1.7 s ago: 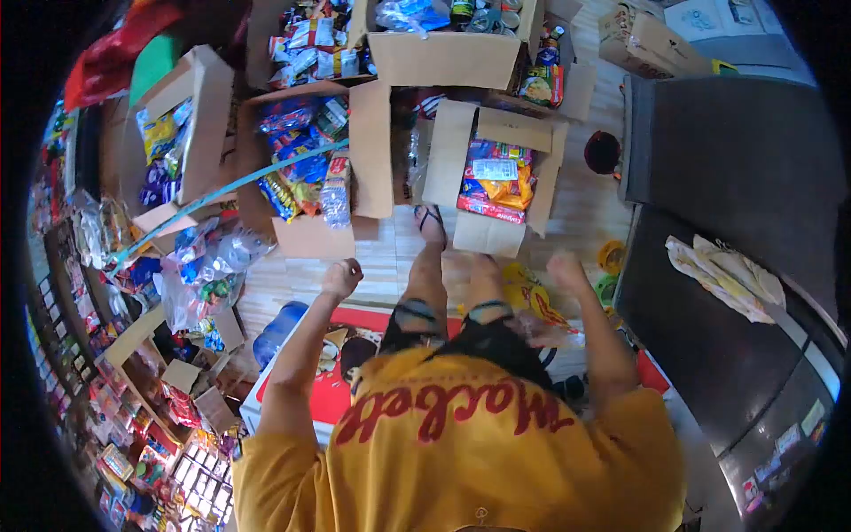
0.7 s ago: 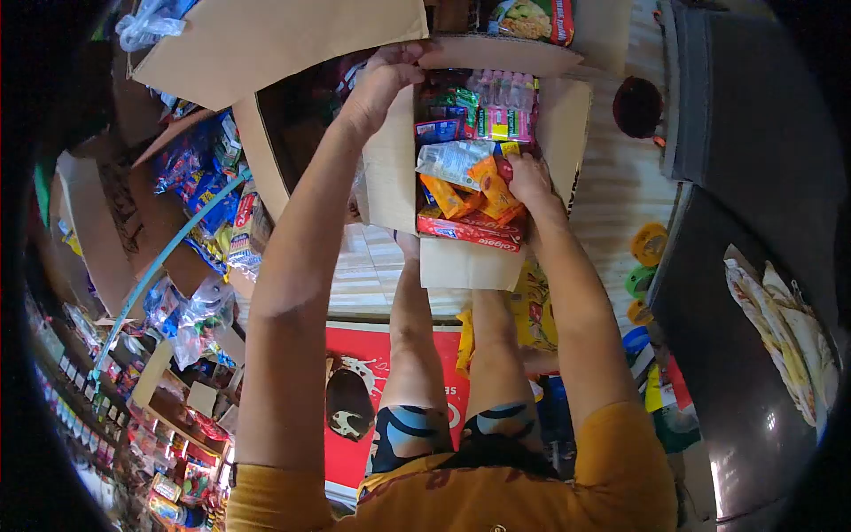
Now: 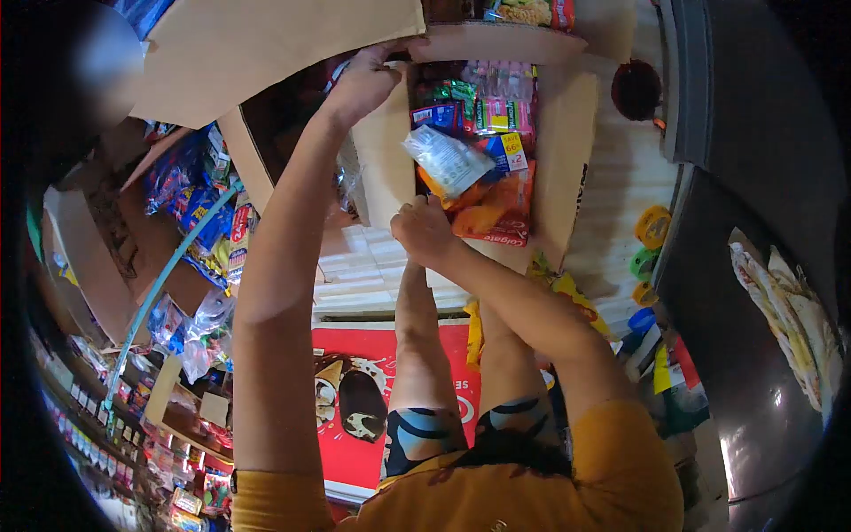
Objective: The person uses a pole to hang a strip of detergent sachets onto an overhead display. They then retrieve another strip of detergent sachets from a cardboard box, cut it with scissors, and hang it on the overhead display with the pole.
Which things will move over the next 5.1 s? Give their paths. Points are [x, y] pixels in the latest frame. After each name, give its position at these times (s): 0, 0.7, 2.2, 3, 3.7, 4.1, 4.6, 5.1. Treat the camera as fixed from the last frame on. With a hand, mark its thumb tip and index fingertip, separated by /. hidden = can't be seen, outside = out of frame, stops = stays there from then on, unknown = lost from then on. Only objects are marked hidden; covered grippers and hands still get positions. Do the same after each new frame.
orange Tide sachet strip: hidden hidden hidden [540, 162] [345, 382] [258, 399] [199, 426] [208, 420]
white and green Ariel sachets: [447, 158] [462, 119] [457, 114] [457, 114] hidden hidden hidden hidden
yellow-orange packets: [476, 206] [477, 172] [473, 199] [453, 163] stops
red toothpaste sachet pack: [432, 210] [430, 203] [457, 164] [437, 206] hidden hidden hidden hidden
left hand: [399, 75]/[412, 42] [407, 79]/[416, 38] [472, 195]/[465, 160] [427, 217]/[428, 176] [329, 395]/[338, 344] [265, 420]/[227, 375] [200, 429]/[189, 419] [212, 413]/[208, 412]
right hand: [409, 231]/[411, 226] [505, 112]/[519, 110] [511, 164]/[513, 161] [548, 163]/[564, 143] [411, 428]/[396, 434] [277, 417]/[275, 383] [201, 436]/[201, 416] [206, 436]/[200, 421]

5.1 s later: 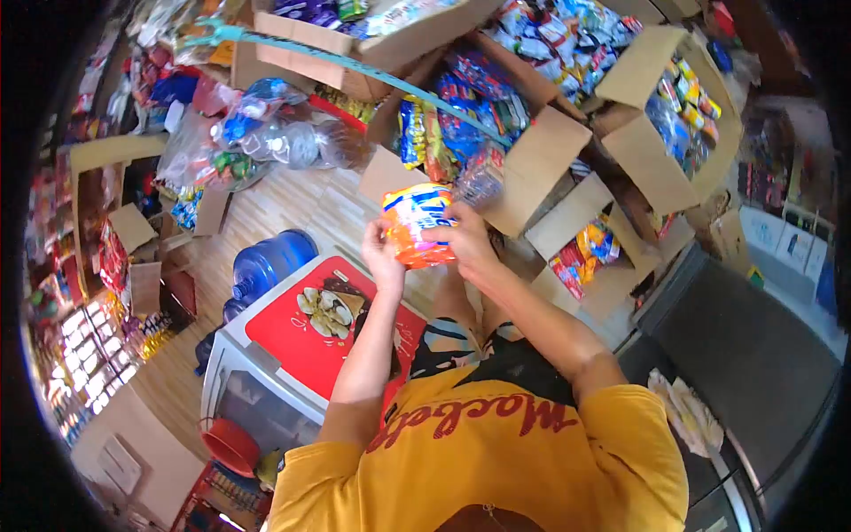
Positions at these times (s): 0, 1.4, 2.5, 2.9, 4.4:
orange Tide sachet strip: [420, 226] [433, 237] [450, 279] [443, 275] [465, 256]
cardboard box of blue and yellow packets: [459, 133] [459, 133] [472, 129] [467, 121] [495, 114]
left hand: [398, 225]/[392, 219] [432, 263]/[416, 258] [446, 294]/[444, 290] [442, 290]/[435, 289] [462, 279]/[453, 277]
right hand: [425, 235]/[442, 218] [458, 227]/[463, 203] [508, 225]/[513, 213] [459, 199]/[464, 180] [529, 210]/[529, 196]

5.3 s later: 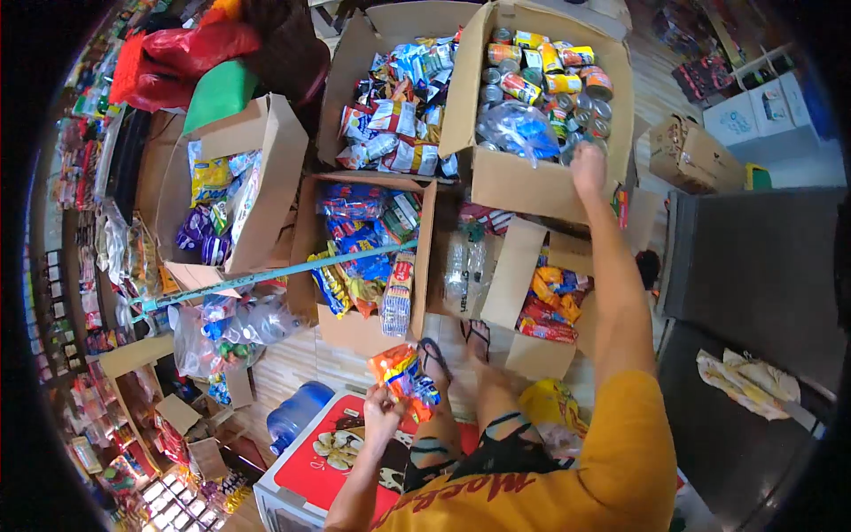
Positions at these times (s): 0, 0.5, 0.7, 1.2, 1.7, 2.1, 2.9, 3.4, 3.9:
orange Tide sachet strip: [404, 382] [406, 371] [410, 369] [362, 367] [275, 415] [262, 437] [238, 527] [222, 520] [184, 480]
green-handled scissors: hidden hidden [588, 157] [462, 321] [349, 506] [342, 519] outside outside outside
left hand: [403, 403]/[394, 401] [407, 396]/[401, 395] [409, 395]/[405, 394] [351, 384]/[355, 388] [260, 421]/[271, 418] [244, 438]/[256, 436] [212, 516]/[221, 513] [192, 507]/[204, 480] [173, 495]/[176, 447]
right hand: [577, 154]/[577, 151] [580, 142]/[587, 146] [581, 148]/[582, 151] [473, 358]/[462, 340] outside/[382, 520] outside/[368, 529] outside outside/[214, 508] outside

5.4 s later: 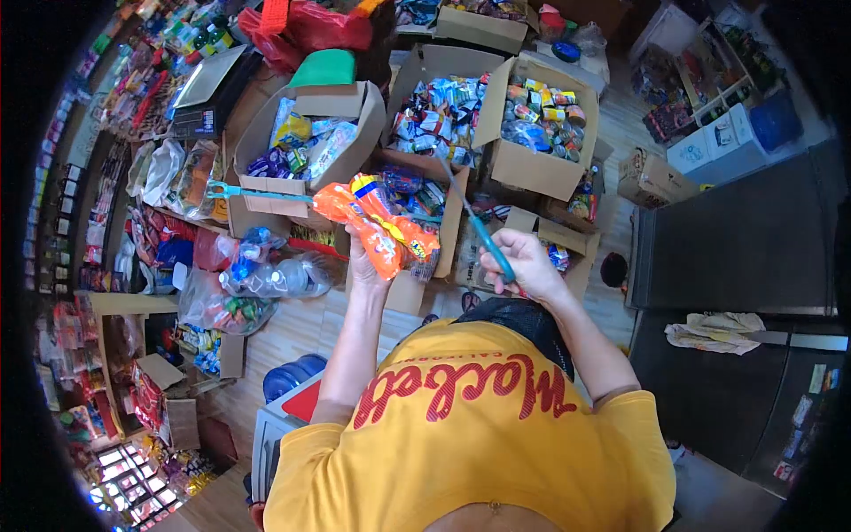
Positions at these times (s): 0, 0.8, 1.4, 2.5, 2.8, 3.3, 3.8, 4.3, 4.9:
orange Tide sachet strip: [376, 225] [357, 275] [362, 293] [370, 252] [390, 211] [429, 179] [375, 207] [368, 237] [366, 258]
green-handled scissors: [479, 229] [444, 235] [380, 236] hidden hidden hidden hidden hidden hidden
left hand: [342, 231]/[377, 201] [333, 281]/[357, 253] [337, 297]/[357, 286] unknown
right hand: [483, 259]/[483, 255] [456, 248]/[457, 252] [389, 251]/[395, 249] [399, 228]/[390, 214] [457, 139]/[448, 119] [427, 119]/[416, 70] [393, 161]/[403, 146] [419, 247]/[422, 245] [406, 230]/[410, 228]

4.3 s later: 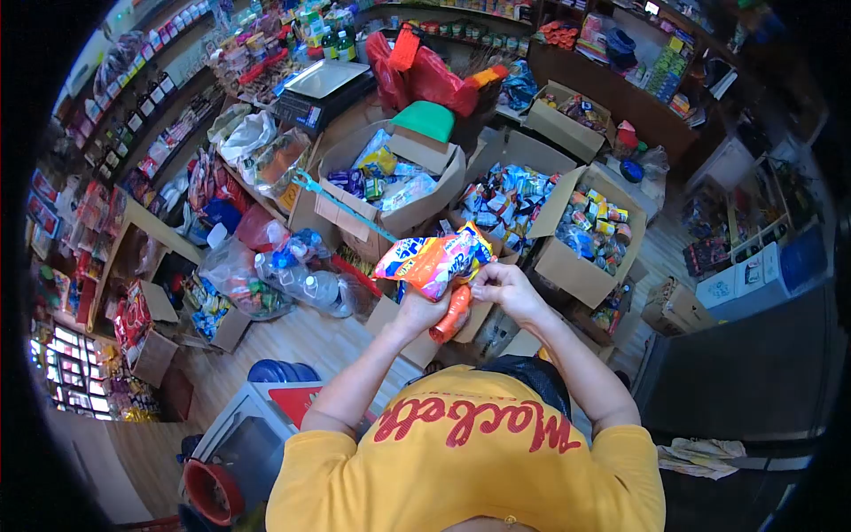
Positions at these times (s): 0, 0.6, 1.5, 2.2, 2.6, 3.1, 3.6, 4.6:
orange Tide sachet strip: [437, 270] [428, 286] [427, 299] [418, 319] [412, 322] [404, 301] [378, 324] [353, 263]
small strip of clear tape: hidden [473, 275] [541, 271] [501, 324] hidden hidden hidden hidden
left hand: [456, 283]/[456, 267] [427, 289]/[425, 271] [415, 292]/[414, 281] [389, 319]/[378, 315] [390, 328]/[378, 323] [388, 308]/[378, 302] [346, 315]/[342, 305] [356, 292]/[360, 273]
right hand: [475, 293]/[478, 292] [476, 273]/[478, 273] [554, 257]/[552, 258] [501, 329]/[501, 330] [499, 330]/[502, 329] [429, 306]/[426, 294] [424, 321]/[428, 322] [342, 181]/[340, 156]

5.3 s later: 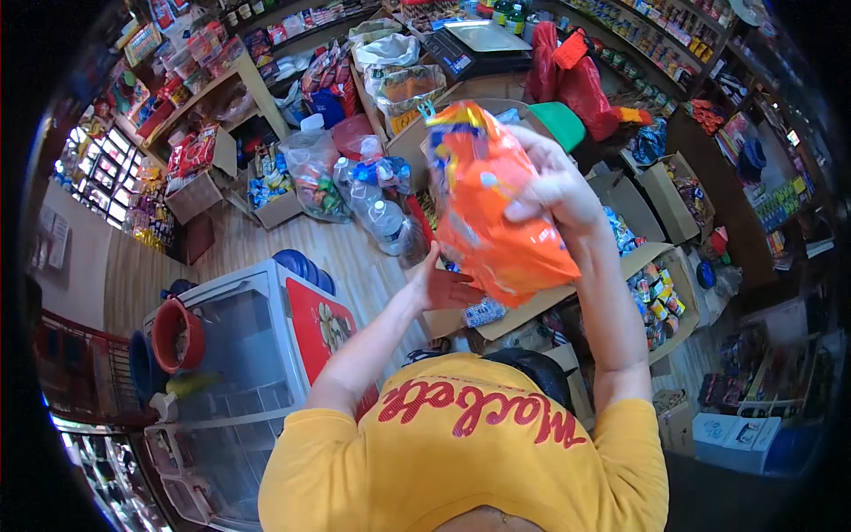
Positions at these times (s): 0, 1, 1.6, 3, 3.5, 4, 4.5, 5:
orange Tide sachet strip: [492, 206] [409, 143] [352, 124] [462, 138] [422, 92] [407, 78] [436, 90] [457, 95]
long teal hook pole: [429, 114] [472, 190] [462, 185] hidden hidden hidden hidden hidden
left hand: [445, 245]/[474, 268] [393, 159]/[392, 124] [338, 144]/[342, 127] [456, 140]/[486, 116] [414, 103]/[443, 87] [404, 85]/[432, 72] [423, 96]/[453, 87] [443, 98]/[469, 91]
right hand: [518, 218]/[477, 147] [489, 251]/[482, 243] [468, 205]/[479, 194] [689, 199]/[693, 175] [618, 25]/[648, 17] unknown

